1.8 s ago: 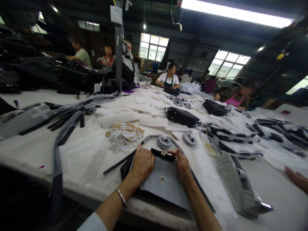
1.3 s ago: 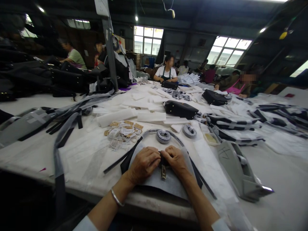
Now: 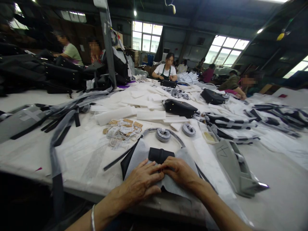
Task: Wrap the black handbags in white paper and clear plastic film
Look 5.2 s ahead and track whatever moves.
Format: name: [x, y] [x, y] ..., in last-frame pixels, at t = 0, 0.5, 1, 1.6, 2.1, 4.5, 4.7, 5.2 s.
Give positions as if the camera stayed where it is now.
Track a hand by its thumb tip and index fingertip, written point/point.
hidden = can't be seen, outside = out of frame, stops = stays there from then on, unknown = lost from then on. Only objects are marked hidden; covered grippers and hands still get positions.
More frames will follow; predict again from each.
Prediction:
white foam pad: hidden hidden hidden hidden hidden [157, 128] [156, 166] [163, 166]
left hand: [160, 192]/[165, 177] [159, 191]/[164, 181] [158, 190]/[163, 181] [152, 157]/[149, 151] [155, 156]/[151, 145] unknown
right hand: [164, 170]/[158, 171] [163, 169]/[160, 176] [161, 168]/[158, 169] [167, 158]/[170, 149] [167, 158]/[170, 148] [168, 131]/[163, 128] [177, 169]/[162, 159] [171, 172]/[163, 160]

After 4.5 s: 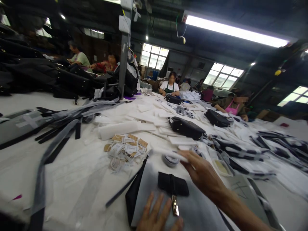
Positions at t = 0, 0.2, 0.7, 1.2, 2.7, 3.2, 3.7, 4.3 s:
black handbag with paper-lined flap: hidden [171, 201] [171, 201] [171, 201] [171, 201] [171, 201] [176, 208] [173, 202]
white foam pad: [169, 154] [168, 208] [176, 209] [176, 212] [176, 208] [175, 207] [179, 209] [178, 205]
right hand: [183, 161]/[175, 155] [195, 218]/[176, 199] [185, 219]/[175, 199] outside/[175, 200] unknown

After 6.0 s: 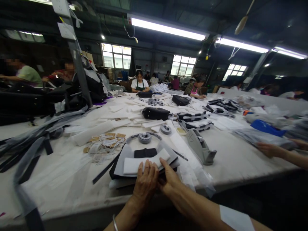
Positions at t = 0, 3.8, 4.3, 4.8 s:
black handbag with paper-lined flap: [143, 164] hidden hidden [137, 148]
white paper roll: [137, 182] hidden hidden [140, 151]
coiled wrapped strap: [166, 129] [152, 94] hidden hidden
clear plastic film strip: [185, 175] [185, 175] [185, 175] [162, 137]
right hand: [161, 159]/[160, 164] [155, 102]/[156, 102] [171, 144]/[170, 141] [159, 137]/[158, 138]

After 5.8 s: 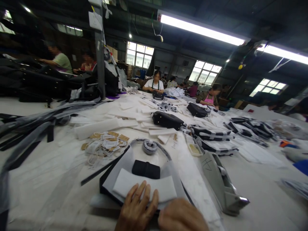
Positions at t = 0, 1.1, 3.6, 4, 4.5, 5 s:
white foam pad: [145, 187] [146, 184] [144, 180] stops
clear plastic film strip: hidden [167, 149] [165, 226] [163, 190] [162, 206] outside
left hand: [151, 205]/[158, 193] [154, 204]/[162, 192] [151, 198]/[159, 188] [148, 195]/[156, 185] [152, 202]/[161, 191] [152, 206]/[163, 195]

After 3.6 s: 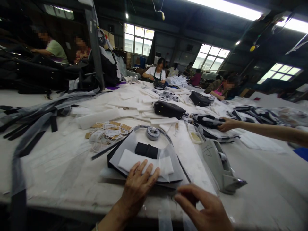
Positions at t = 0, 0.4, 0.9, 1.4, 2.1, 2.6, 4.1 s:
clear plastic film strip: [165, 202] [163, 173] [163, 186] [166, 210] [166, 180] [164, 183] [162, 165]
left hand: [153, 180]/[160, 171] [150, 178]/[157, 168] [154, 183]/[162, 173] [154, 186]/[163, 177] [162, 187]/[166, 177] [160, 186]/[166, 176] [158, 177]/[163, 175]

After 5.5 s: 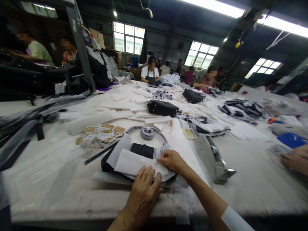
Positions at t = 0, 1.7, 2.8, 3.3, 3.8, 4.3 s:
clear plastic film strip: [160, 162] [161, 161] [159, 164] [158, 163] [155, 160] [159, 151]
left hand: [159, 185]/[161, 175] [159, 186]/[161, 176] [155, 185]/[161, 176] [155, 184]/[161, 176] [144, 173]/[143, 171] [130, 178]/[132, 165]

